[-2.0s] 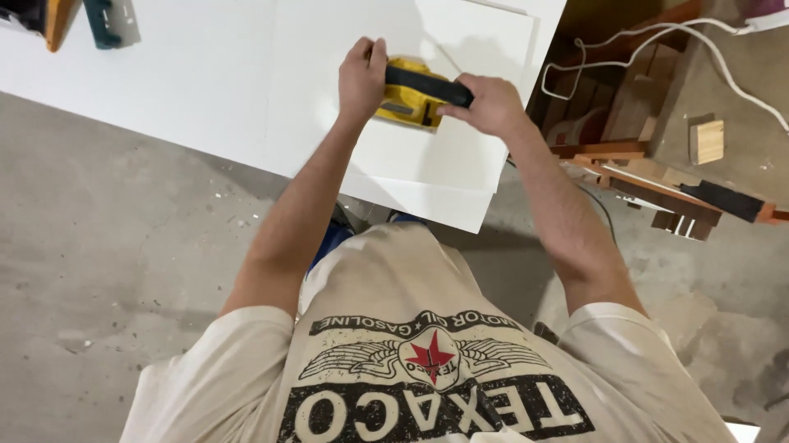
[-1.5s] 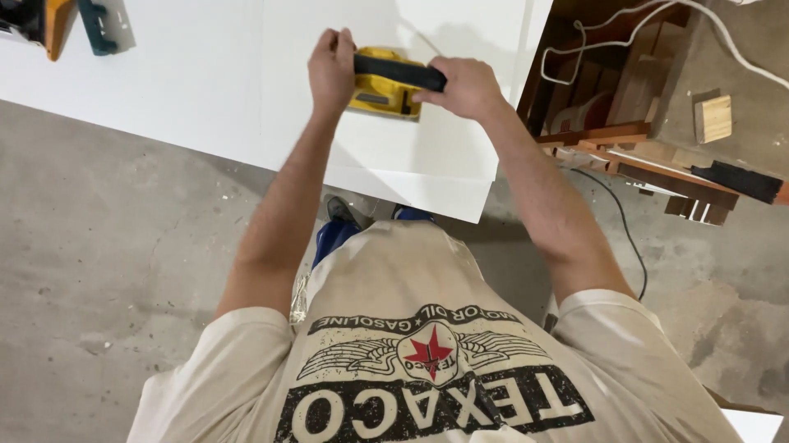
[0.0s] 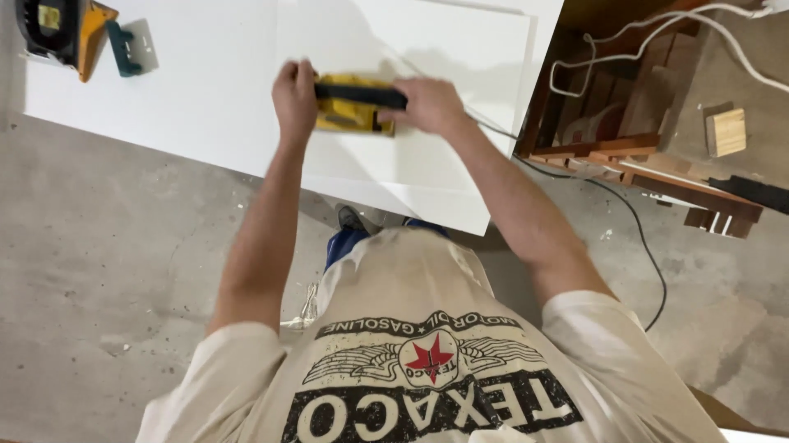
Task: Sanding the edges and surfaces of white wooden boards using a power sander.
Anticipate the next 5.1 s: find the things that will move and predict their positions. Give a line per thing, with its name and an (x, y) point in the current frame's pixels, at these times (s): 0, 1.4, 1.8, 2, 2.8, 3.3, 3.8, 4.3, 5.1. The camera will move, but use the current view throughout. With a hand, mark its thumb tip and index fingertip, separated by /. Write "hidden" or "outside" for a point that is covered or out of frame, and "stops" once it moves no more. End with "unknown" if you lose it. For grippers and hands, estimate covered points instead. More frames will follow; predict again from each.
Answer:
yellow and black power sander: (354, 102) (403, 15) (384, 30) (387, 16) (509, 42) (488, 139) (402, 31) (289, 79) (364, 169)
left hand: (306, 65)/(314, 82) outside outside outside outside/(481, 13) (477, 104)/(469, 112) outside unknown
right hand: (384, 121)/(390, 104) (429, 30)/(452, 17) (410, 40)/(431, 26) (410, 29)/(434, 14) (541, 63)/(559, 55) (518, 163)/(532, 148) (429, 46)/(453, 40) (318, 93)/(339, 80) (391, 191)/(409, 173)

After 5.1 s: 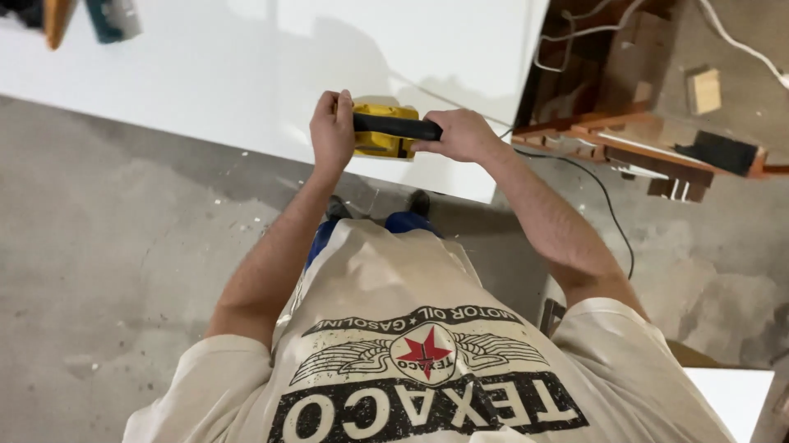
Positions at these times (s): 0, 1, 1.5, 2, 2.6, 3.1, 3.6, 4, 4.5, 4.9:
yellow and black power sander: (383, 129) (561, 119) (563, 192) (547, 192) (574, 94) (573, 133) (551, 176) (568, 114) (545, 189) (567, 111)
small white wooden board: (397, 59) (389, 40) (401, 87) (402, 92) (401, 96) (402, 96) (401, 99) (400, 101) (403, 95) (403, 94)
left hand: (344, 97)/(350, 111) (454, 76)/(430, 40) (471, 133)/(452, 92) (447, 158)/(452, 101) stops
right hand: (412, 151)/(427, 133) (574, 145)/(596, 112) (579, 212)/(593, 194) (561, 215)/(576, 193) (587, 103)/(603, 92) (583, 141)/(589, 130) (563, 194)/(583, 175) (574, 119)/(587, 110) (555, 211)/(577, 186) (574, 126)/(600, 107)

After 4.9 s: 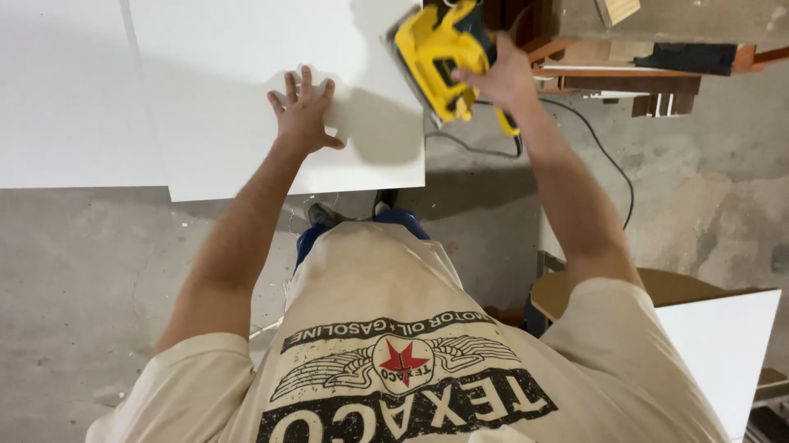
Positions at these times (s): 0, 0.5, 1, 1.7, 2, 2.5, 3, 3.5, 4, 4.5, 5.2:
yellow and black power sander: (446, 62) (450, 80) (419, 149) (410, 64) (374, 24) (244, 105) (304, 101) (472, 73) (519, 121) (530, 136) (468, 163)
small white wooden board: (282, 81) (281, 91) (285, 85) (285, 95) (281, 93) (284, 100) (291, 84) (189, 136) (236, 135) (303, 80) (303, 127)
left hand: (344, 147)/(330, 80) (342, 145)/(327, 78) (313, 118)/(309, 66) (327, 124)/(309, 66) (323, 120)/(305, 71) (297, 193)/(303, 203) (322, 176)/(320, 182) (159, 195)/(175, 217) (161, 135)/(134, 165) (259, 32)/(213, 17) (327, 103)/(306, 69)
right hand: (457, 77)/(484, 47) (461, 94)/(473, 70) (427, 178)/(454, 143) (410, 87)/(445, 50) (373, 28)/outside (252, 123)/(259, 71) (316, 130)/(346, 79) (477, 94)/(517, 65) (517, 139)/(559, 121) (537, 157)/(570, 141) (483, 187)/(505, 156)

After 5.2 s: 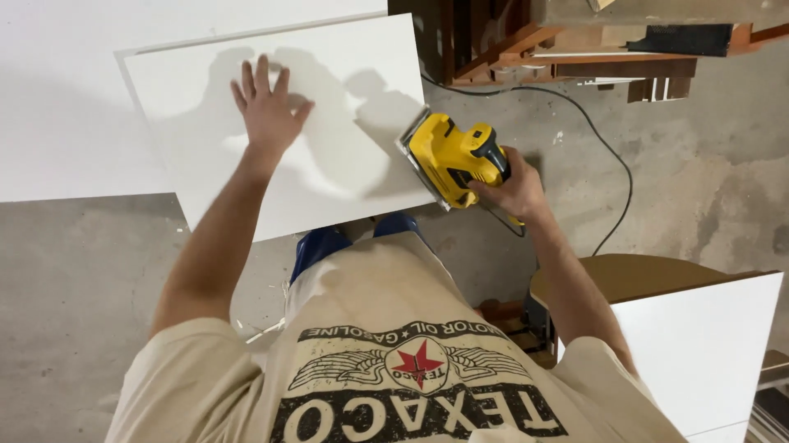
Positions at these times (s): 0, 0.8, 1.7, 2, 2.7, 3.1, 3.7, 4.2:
yellow and black power sander: (457, 160) (451, 72) (464, 163) (454, 82) (463, 154) (457, 107) (457, 126) (462, 127)
left hand: (310, 103)/(286, 69) (311, 151)/(289, 87) stops
right hand: (473, 185)/(495, 151) (467, 84)/(485, 58) (478, 177)/(495, 152) (466, 91)/(481, 68) (475, 165)/(484, 149) (469, 116)/(478, 100) (471, 138)/(481, 119) (473, 136)/(481, 122)

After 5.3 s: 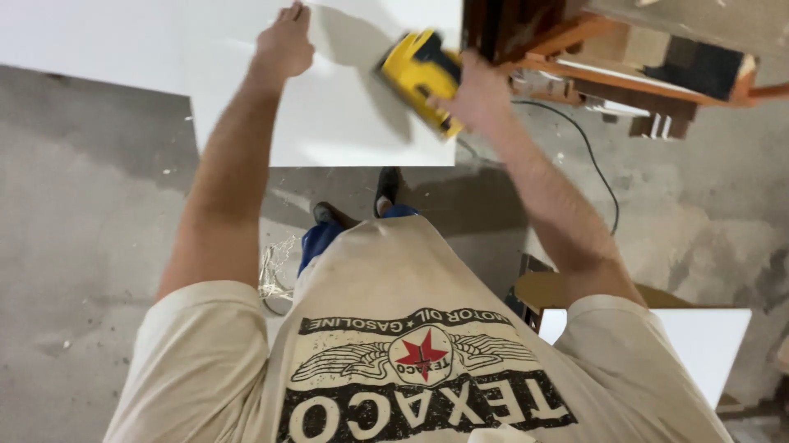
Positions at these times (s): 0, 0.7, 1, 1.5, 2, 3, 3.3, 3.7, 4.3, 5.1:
yellow and black power sander: (424, 80) (366, 119) (424, 114) (472, 96) (487, 107) (449, 148) (464, 94) outside (473, 97) (491, 16)
small white wooden board: (320, 66) (337, 65) (330, 70) (289, 42) (300, 38) (349, 32) (352, 32) (353, 34) (344, 53) (349, 36)
left hand: (308, 47)/(304, 8) (223, 102)/(199, 117) (221, 99)/(219, 117) (279, 153)/(293, 170) (231, 51)/(175, 24) (329, 58)/(276, 19) (330, 62)/(281, 20) (336, 64)/(282, 23) (329, 60)/(278, 21) (336, 65)/(283, 23)
right hand: (433, 102)/(460, 63) (384, 151)/(402, 110) (432, 143)/(471, 99) (474, 122)/(516, 85) (495, 132)/(526, 107) (457, 168)/(488, 145) (473, 114)/(498, 90) outside (481, 109)/(492, 98) (500, 18)/(513, 7)

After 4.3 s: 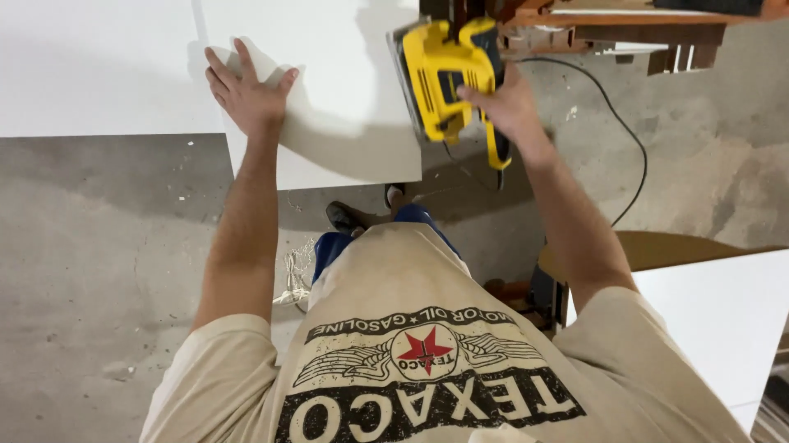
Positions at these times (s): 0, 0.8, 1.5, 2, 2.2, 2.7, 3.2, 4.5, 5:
yellow and black power sander: (450, 80) outside (455, 51) (451, 148) (450, 81) outside (390, 75) (352, 43) (371, 44)
small white wooden board: (311, 55) (311, 38) (318, 68) (312, 67) (316, 56) (323, 37) (318, 36) (278, 47) (247, 43)
left hand: (297, 67)/(235, 39) (304, 71)/(240, 40) (305, 67)/(242, 39) (302, 65)/(240, 39) (304, 68)/(242, 39) (309, 66)/(248, 38) (282, 61)/(244, 39) (251, 171)/(253, 177) (190, 120)/(164, 151)
right hand: (460, 92)/(470, 76) outside (465, 34)/(479, 16) (460, 157)/(486, 143) (458, 87)/(463, 75) outside (401, 99)/(426, 55) (360, 70)/(383, 18) (387, 78)/(417, 34)

